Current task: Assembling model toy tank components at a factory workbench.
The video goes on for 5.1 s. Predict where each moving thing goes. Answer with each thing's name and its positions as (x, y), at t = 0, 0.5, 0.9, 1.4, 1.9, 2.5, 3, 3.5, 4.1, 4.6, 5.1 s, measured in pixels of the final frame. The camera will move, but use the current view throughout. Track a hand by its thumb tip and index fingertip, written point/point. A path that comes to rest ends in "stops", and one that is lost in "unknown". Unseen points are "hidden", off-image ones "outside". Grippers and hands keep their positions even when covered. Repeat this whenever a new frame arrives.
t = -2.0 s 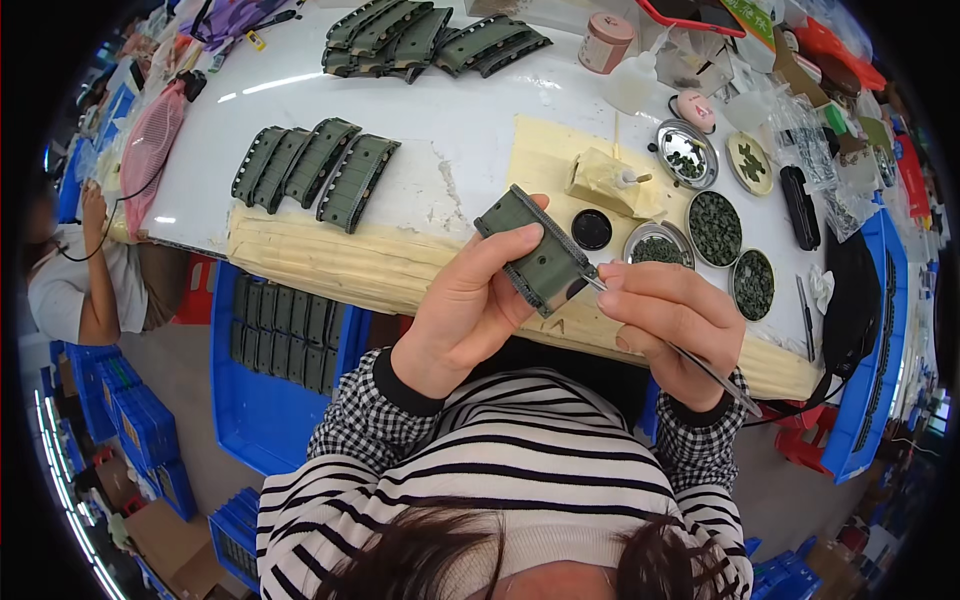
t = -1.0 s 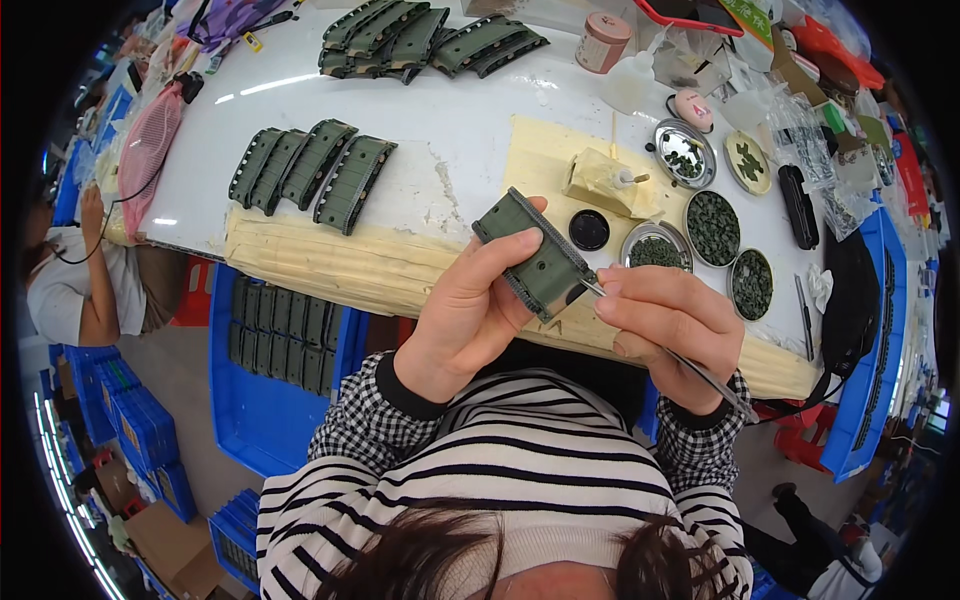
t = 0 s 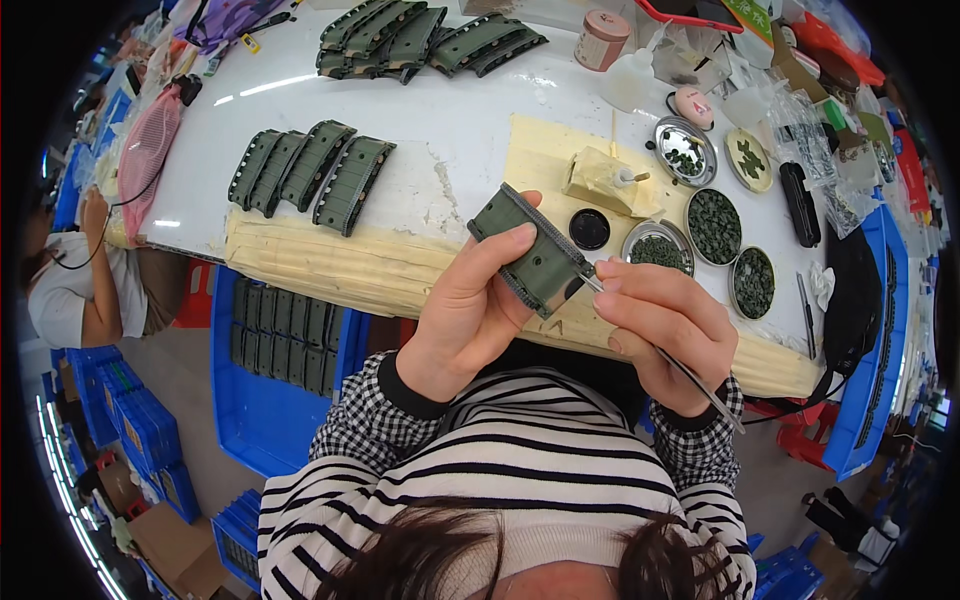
green camouflage toy tank hull: (530, 250) (532, 253) (534, 254) (501, 220) (538, 249) (581, 303) (580, 308) (577, 309) (491, 237) (492, 237) (515, 241)
metal tweezers: (663, 352) (665, 356) (669, 357) (723, 263) (721, 262) (694, 318) (659, 361) (679, 347) (668, 262) (705, 303) (658, 332)
left hand: (513, 227)/(537, 197) (519, 229)/(543, 203) (520, 231)/(546, 202) (504, 221)/(526, 189) (547, 241)/(544, 193) (578, 248)/(581, 290) (572, 248)/(579, 287) (571, 259)/(593, 270) (493, 233)/(492, 184) (482, 220)/(491, 190) (505, 223)/(518, 201)
right hand: (599, 340)/(600, 298) (605, 348)/(600, 308) (611, 355)/(604, 310) (690, 244)/(682, 244) (681, 241)/(677, 236) (627, 311)/(625, 280) (596, 359)/(602, 302) (613, 340)/(615, 300) (615, 243)/(617, 235) (651, 277)/(638, 257) (594, 319)/(584, 293)

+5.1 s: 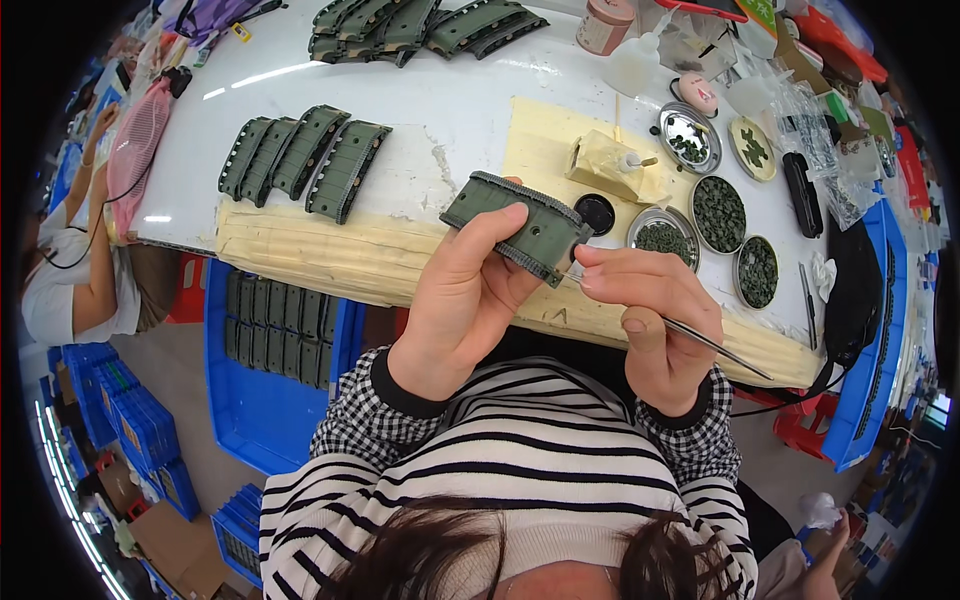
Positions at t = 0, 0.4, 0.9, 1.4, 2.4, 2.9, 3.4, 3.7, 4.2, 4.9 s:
green camouflage toy tank hull: (518, 226) (517, 227) (524, 231) (526, 230) (506, 160) (519, 163) (534, 198) (543, 212) stops
metal tweezers: (669, 322) (666, 322) (660, 351) (662, 354) (707, 351) (696, 354) (694, 369) (678, 366) stops
left hand: (507, 208)/(520, 185) (508, 210)/(520, 188) (511, 211)/(526, 185) (513, 210)/(524, 182) (428, 150)/(539, 158) (441, 152)/(549, 166) (487, 190)/(511, 122) (513, 215)/(507, 120) (510, 215)/(496, 115) (509, 221)/(490, 114)
right hand: (603, 308)/(592, 281) (600, 308)/(590, 282) (586, 341)/(585, 296) (585, 347)/(587, 298) (689, 360)/(657, 295) (651, 354)/(635, 300) (632, 358)/(640, 311) (604, 357)/(622, 303) (600, 355)/(619, 300) (610, 343)/(616, 299)

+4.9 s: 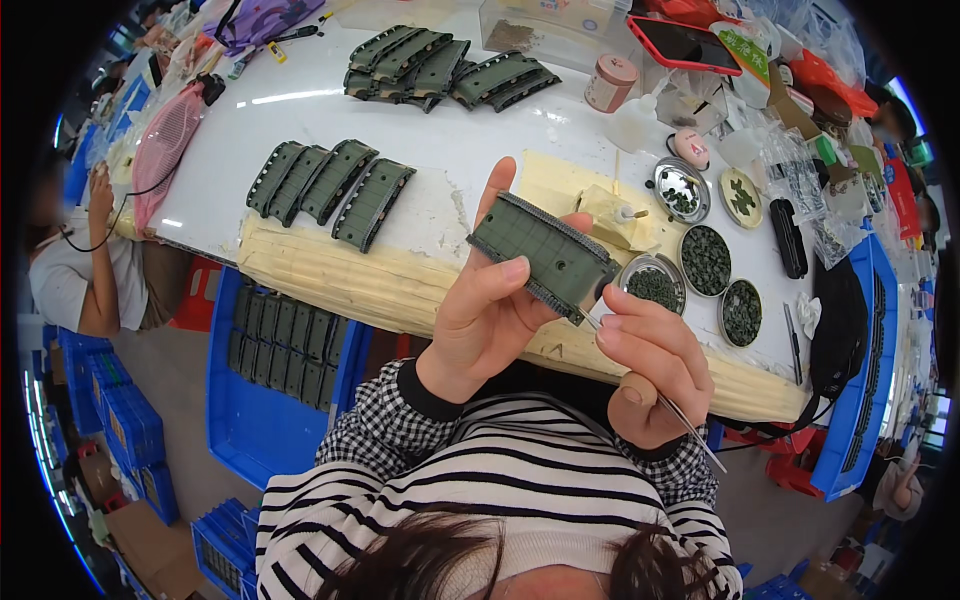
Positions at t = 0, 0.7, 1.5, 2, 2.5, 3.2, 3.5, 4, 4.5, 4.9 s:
green camouflage toy tank hull: (543, 255) (551, 257) (560, 242) (553, 248) (544, 253) (538, 232) (532, 227) (538, 235) (594, 279) (558, 246)
metal tweezers: (655, 390) (686, 384) (654, 369) (660, 363) (661, 365) (694, 367) (671, 340) (659, 335) (681, 325) (685, 358)
left hand: (519, 261)/(506, 166) (501, 234)/(540, 184) (498, 215)/(571, 229) (485, 220)/(545, 225) (480, 229)/(530, 221) (476, 211)/(564, 226) (477, 209)/(561, 222) (482, 215)/(565, 230) (508, 271)/(568, 242) (512, 240)/(529, 178)
right hand: (600, 370)/(606, 330) (644, 395)/(640, 326) (599, 340)/(612, 300) (607, 331)/(607, 291) (608, 333)/(608, 293) (618, 358)/(642, 302) (608, 319)/(625, 281) (591, 317)/(624, 294) (579, 334)/(668, 294) (626, 350)/(648, 300)

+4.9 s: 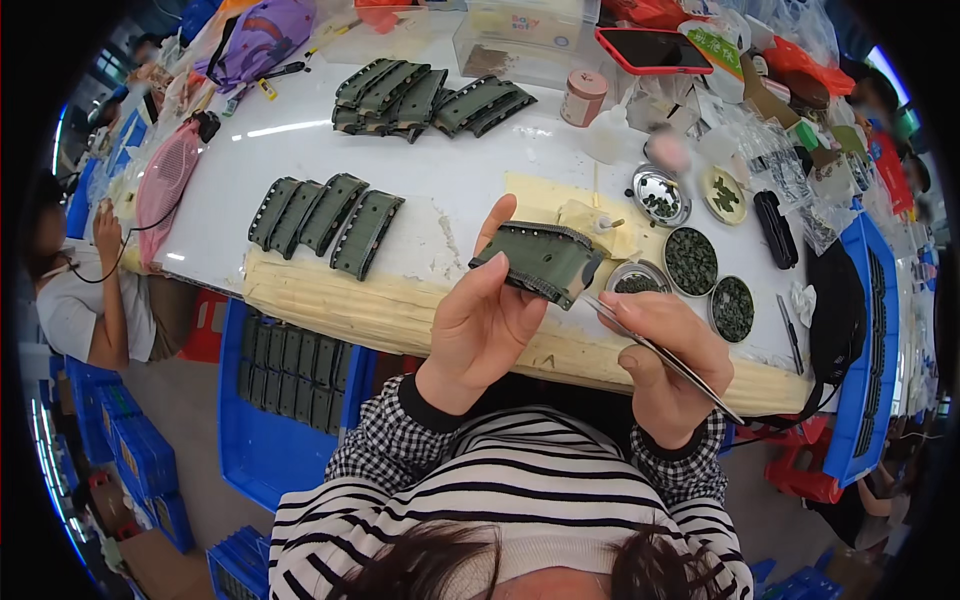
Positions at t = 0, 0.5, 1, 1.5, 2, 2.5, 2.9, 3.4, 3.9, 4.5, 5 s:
green camouflage toy tank hull: (540, 261) (543, 263) (542, 263) (541, 263) (536, 261) (530, 265) (543, 233) (543, 229) (585, 274) (594, 287) (593, 287)
metal tweezers: (665, 355) (668, 349) (661, 351) (661, 355) (661, 354) (656, 368) (681, 360) (674, 361) (682, 303) (662, 313) (658, 311)
right hand: (608, 353)/(623, 303) (610, 341)/(613, 303) (603, 342)/(604, 306) (604, 346)/(599, 311) (602, 344)/(598, 308) (596, 369)/(598, 321) (650, 380)/(643, 306) (614, 368)/(626, 304) (591, 295)/(648, 286) (588, 296)/(641, 306) (601, 287)/(638, 308)

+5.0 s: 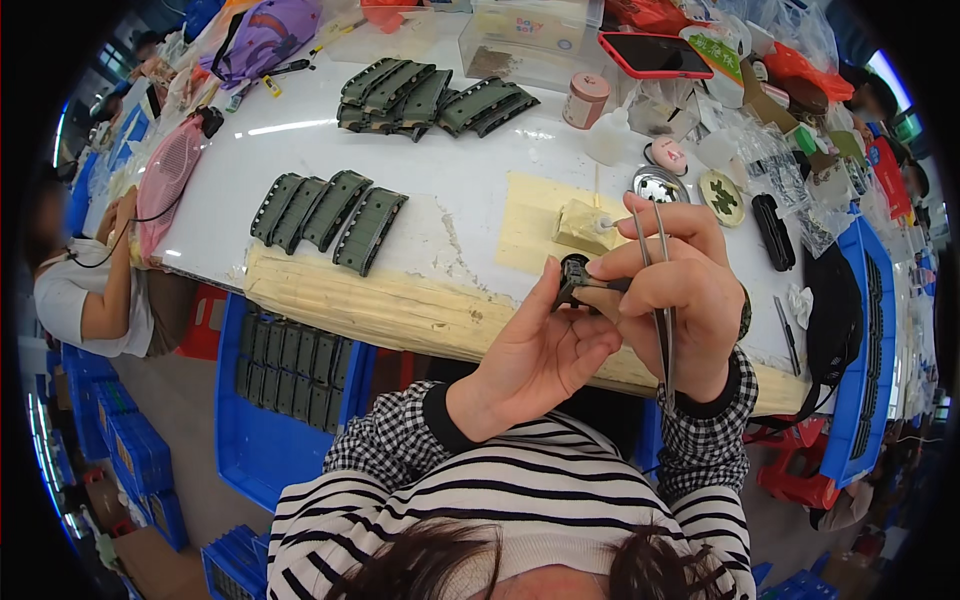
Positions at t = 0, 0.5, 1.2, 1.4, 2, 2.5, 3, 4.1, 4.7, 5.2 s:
green camouflage toy tank hull: (594, 285) (592, 276) (568, 298) (569, 298) (570, 297) (544, 301) (541, 304) stops
metal tweezers: (658, 307) (675, 296) (683, 310) (679, 313) (678, 313) (721, 286) (701, 271) (706, 290) (733, 286) (735, 285)
left hand: (535, 259)/(606, 286) (519, 259)/(571, 255) (559, 336)/(552, 273) (560, 335)/(556, 277) (560, 334)/(554, 272) (549, 325)/(547, 267) (546, 327)/(544, 273) (541, 327)/(539, 278) (544, 319)/(511, 237) (535, 323)/(553, 288)
right hand: (602, 284)/(639, 304) (596, 289)/(644, 272) (617, 294)/(657, 284) (619, 296)/(654, 290) (622, 300)/(657, 290) (718, 276)/(715, 265) (700, 270)/(702, 259) (699, 284)/(700, 271) (712, 267)/(711, 256) (708, 270)/(705, 251)

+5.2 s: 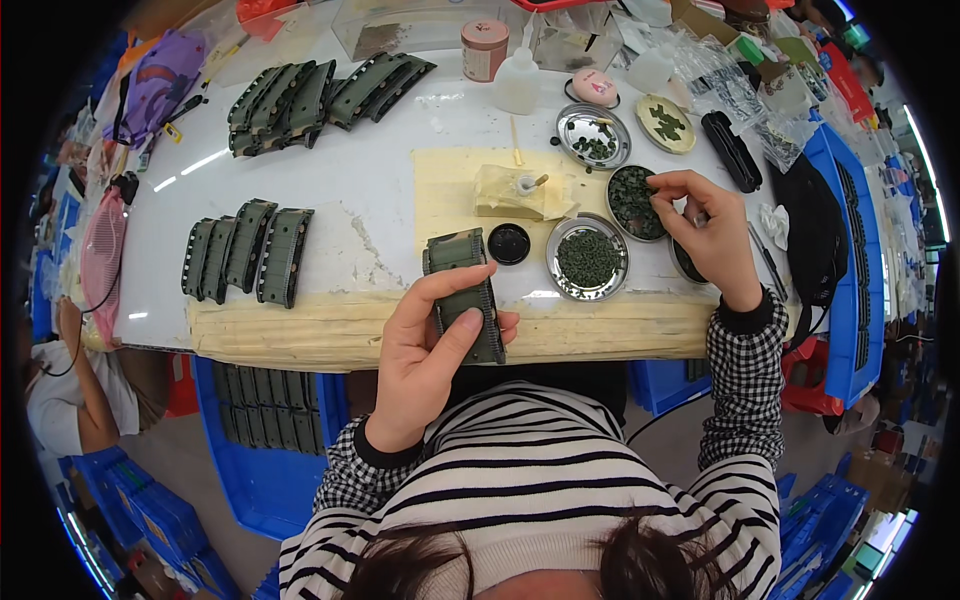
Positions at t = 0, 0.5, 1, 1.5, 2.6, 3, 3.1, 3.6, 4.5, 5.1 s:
green camouflage toy tank hull: (463, 295) (491, 282) (486, 291) (498, 291) (505, 298) (508, 300) (506, 299) (510, 308) (498, 298) (517, 309)
metal tweezers: (698, 219) (608, 355) (572, 360) (579, 323) (573, 332) (613, 327) (617, 327) (610, 357) (700, 239) (726, 329)
left hand: (471, 317)/(482, 272) (517, 302)/(527, 289) (491, 285)/(515, 298) (502, 315)/(444, 228) (514, 322)/(478, 240) (513, 325)/(473, 242) (513, 324)/(472, 241) (513, 327)/(481, 247) (513, 317)/(491, 245) (521, 328)/(504, 251)
right hand: (663, 207)/(656, 186) (575, 304)/(537, 255) (535, 307)/(524, 280) (557, 269)/(548, 240) (560, 275)/(553, 239) (561, 272)/(554, 245) (559, 272)/(551, 244) (567, 302)/(548, 260) (694, 239)/(702, 234) (656, 270)/(656, 247)

